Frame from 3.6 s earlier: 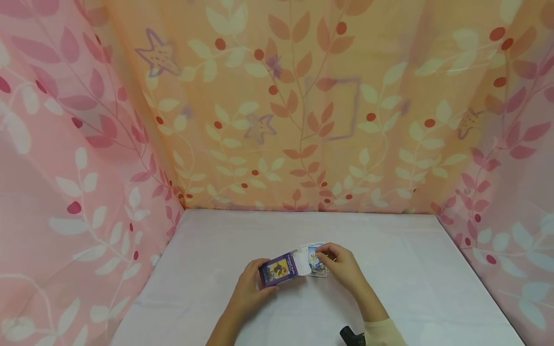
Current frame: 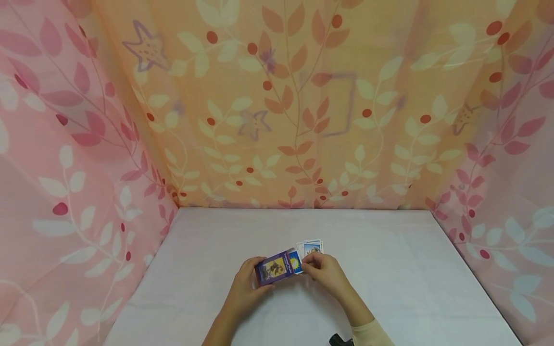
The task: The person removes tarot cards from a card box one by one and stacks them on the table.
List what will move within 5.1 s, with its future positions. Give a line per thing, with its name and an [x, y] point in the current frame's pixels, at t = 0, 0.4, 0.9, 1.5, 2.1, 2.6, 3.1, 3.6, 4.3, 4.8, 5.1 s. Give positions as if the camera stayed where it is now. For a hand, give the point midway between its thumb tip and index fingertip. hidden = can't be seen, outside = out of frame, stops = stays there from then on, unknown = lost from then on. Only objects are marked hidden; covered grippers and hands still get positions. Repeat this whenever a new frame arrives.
blue tarot card with yellow moon: [295, 262] [296, 260] [297, 260] [299, 258] [304, 255] [308, 252] [313, 251] [320, 248] [319, 253] stops
right hand: [301, 267] [303, 265] [307, 261] [314, 257] [321, 252] [325, 248] [329, 245] [334, 238] [328, 239] [324, 238] [323, 238]

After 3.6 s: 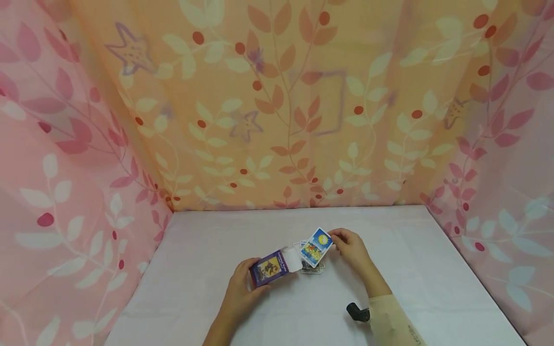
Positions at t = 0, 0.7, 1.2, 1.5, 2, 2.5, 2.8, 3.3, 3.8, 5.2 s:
right hand: [330, 237] [324, 238] [320, 238] [319, 237] [316, 238] [315, 239] [314, 240] [314, 240] [314, 241] [318, 245]

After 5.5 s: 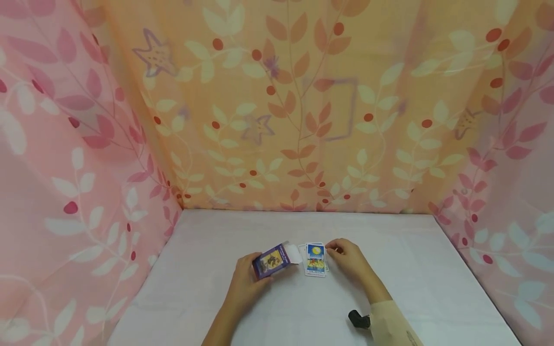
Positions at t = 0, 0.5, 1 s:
right hand: [327, 251] [332, 256] [335, 261]

